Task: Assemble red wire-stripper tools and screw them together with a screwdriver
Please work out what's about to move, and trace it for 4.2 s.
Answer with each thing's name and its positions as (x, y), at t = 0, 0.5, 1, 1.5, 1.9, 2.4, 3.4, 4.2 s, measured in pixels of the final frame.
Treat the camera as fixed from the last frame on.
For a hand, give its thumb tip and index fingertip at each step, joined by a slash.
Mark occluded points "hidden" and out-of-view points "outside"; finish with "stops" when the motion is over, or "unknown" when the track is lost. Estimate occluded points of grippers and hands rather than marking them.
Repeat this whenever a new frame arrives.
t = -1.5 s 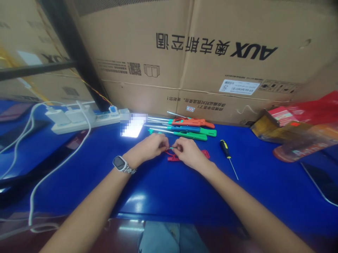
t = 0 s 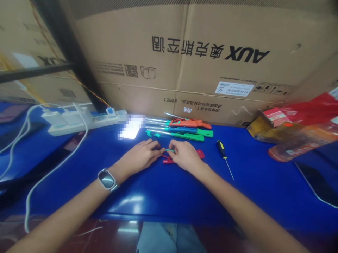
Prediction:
red lighter-style tool with metal tube: (166, 154) (170, 151) (175, 151) (173, 154) (173, 154) (168, 153) stops
red plastic handle cover: (170, 161) (170, 161) (182, 159) (182, 147) (177, 144) (175, 150) stops
left hand: (161, 156)/(164, 154) (167, 148)/(168, 151) (170, 149)/(170, 148) (175, 143)/(176, 142) (165, 136)/(161, 143) (167, 140)/(160, 149) (164, 151)/(166, 150) (163, 152)/(164, 152)
right hand: (169, 152)/(169, 151) (173, 147)/(172, 150) (186, 162)/(185, 157) (191, 153)/(182, 144) (174, 149)/(172, 141) (175, 155)/(171, 145) (174, 161)/(171, 149) (174, 155)/(176, 154)

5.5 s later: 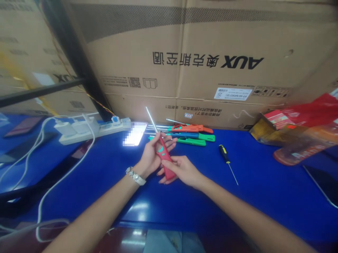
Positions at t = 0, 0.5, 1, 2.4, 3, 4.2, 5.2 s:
red lighter-style tool with metal tube: (162, 149) (149, 132) (160, 140) (170, 148) (169, 147) (170, 150) (171, 151)
small green collar: (176, 143) (176, 143) hidden (195, 140) (195, 141) (178, 147) (175, 148)
left hand: (164, 131)/(165, 137) (156, 133)/(151, 141) (163, 143)/(160, 148) (169, 150)/(164, 154) (170, 150)/(164, 154) (171, 152)/(171, 147) (175, 154)/(177, 142)
right hand: (162, 161)/(160, 168) (168, 147)/(170, 152) (169, 139)/(171, 140) (195, 137)/(198, 139) (195, 138)/(197, 140) (181, 143)/(185, 150) (176, 142)/(179, 155)

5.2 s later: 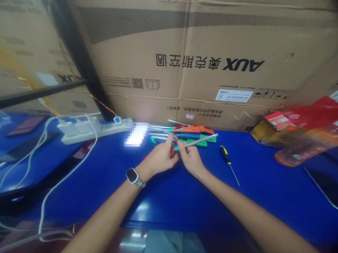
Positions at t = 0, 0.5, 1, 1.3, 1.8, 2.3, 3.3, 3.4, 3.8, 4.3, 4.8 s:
red lighter-style tool with metal tube: (173, 151) (178, 149) (177, 148) (179, 149) (179, 147) (177, 150) (181, 147) (182, 147) (182, 150) (182, 145) (175, 161)
small green collar: (176, 148) (186, 146) (188, 144) (188, 143) (190, 140) (190, 140) (192, 139) (191, 139) (188, 134) (184, 128) hidden
left hand: (176, 154)/(178, 142) (174, 153)/(169, 153) (173, 154)/(166, 156) (175, 157)/(172, 158) (173, 154)/(171, 156) (175, 156)/(171, 160) (188, 152)/(182, 167) (189, 152)/(181, 166) (189, 154)/(180, 166) (190, 160)/(186, 160) (174, 151)/(164, 162)
right hand: (178, 142)/(180, 155) (187, 137)/(194, 155) (191, 137)/(193, 153) (191, 137)/(191, 152) (192, 133)/(195, 147) (186, 135)/(189, 150) (188, 134)/(180, 146) (194, 131)/(183, 142) (189, 132)/(180, 146) (183, 141)/(177, 144) (179, 164)/(173, 154)

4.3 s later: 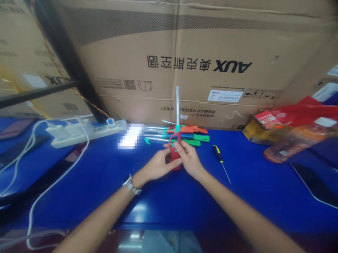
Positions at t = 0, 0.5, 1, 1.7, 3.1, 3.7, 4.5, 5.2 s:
red lighter-style tool with metal tube: (176, 146) (169, 162) (180, 161) (173, 157) (167, 159) stops
small green collar: (177, 129) hidden hidden hidden (152, 160) stops
black and yellow screwdriver: (218, 155) (218, 155) (215, 151) (186, 129) (215, 128) (212, 127) (183, 127) (192, 129)
green lighter-style tool with metal tube: (190, 143) (190, 143) (190, 143) (190, 143) (189, 134) (187, 131) (187, 144) (187, 158)
orange lighter-style tool with metal tube: (183, 129) (183, 129) (183, 129) (183, 129) (183, 129) (182, 120) (181, 124) (178, 128)
left hand: (183, 160)/(179, 160) (167, 152)/(157, 164) (181, 155)/(174, 159) (173, 153)/(172, 151) (175, 132)/(178, 127) (179, 130)/(175, 125) (172, 131)/(175, 124) (165, 139)/(163, 136)
right hand: (175, 142)/(170, 145) (173, 165)/(167, 155) (209, 151)/(206, 145) (179, 134)/(184, 130) (204, 128)/(209, 127) (201, 129)/(206, 128) (175, 129)/(178, 129) (181, 129)/(186, 130)

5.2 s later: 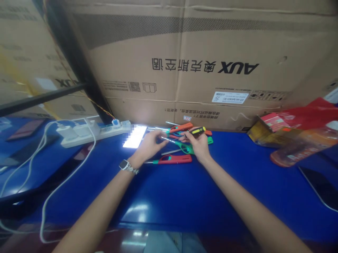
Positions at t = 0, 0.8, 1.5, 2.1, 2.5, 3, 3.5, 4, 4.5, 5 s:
red lighter-style tool with metal tube: (170, 160) (170, 160) (170, 160) (175, 166) (176, 167) (170, 161) stops
black and yellow screwdriver: (195, 132) (202, 138) (204, 137) (205, 134) (206, 135) (198, 137) (196, 138) (192, 137) stops
left hand: (168, 141)/(166, 138) (171, 150)/(172, 150) (172, 150)/(172, 151) (179, 158)/(175, 152) (186, 175)/(184, 164) (178, 166)/(173, 159) stops
right hand: (184, 132)/(189, 132) (190, 138)/(196, 136) (191, 137)/(197, 136) (193, 133)/(197, 136) (195, 133)/(199, 136) (188, 138)/(192, 139) (185, 140)/(190, 140) (182, 140)/(187, 140) stops

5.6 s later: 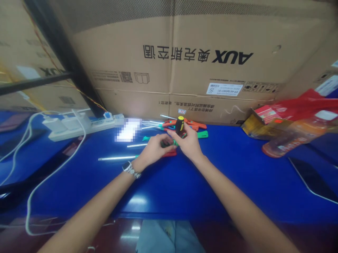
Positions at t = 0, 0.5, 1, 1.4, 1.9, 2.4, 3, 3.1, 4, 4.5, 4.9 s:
black and yellow screwdriver: (180, 126) (178, 125) (178, 128) (179, 127) (182, 126) (181, 127) (174, 130) (172, 130) (185, 130) (182, 127) (180, 127)
left hand: (177, 147)/(173, 145) (179, 144)/(179, 147) (178, 148)/(179, 151) (176, 159)/(176, 151) (171, 155)/(170, 146) (167, 151)/(165, 148) (175, 156)/(171, 157) stops
right hand: (169, 131)/(169, 126) (174, 134)/(170, 130) (170, 137)/(180, 136) (175, 135)/(177, 136) (176, 133)/(174, 134) (177, 136)/(173, 138) (170, 137)/(171, 136) (170, 138)/(169, 138) (172, 135)/(182, 136) (172, 134)/(176, 135) (176, 132)/(175, 136)

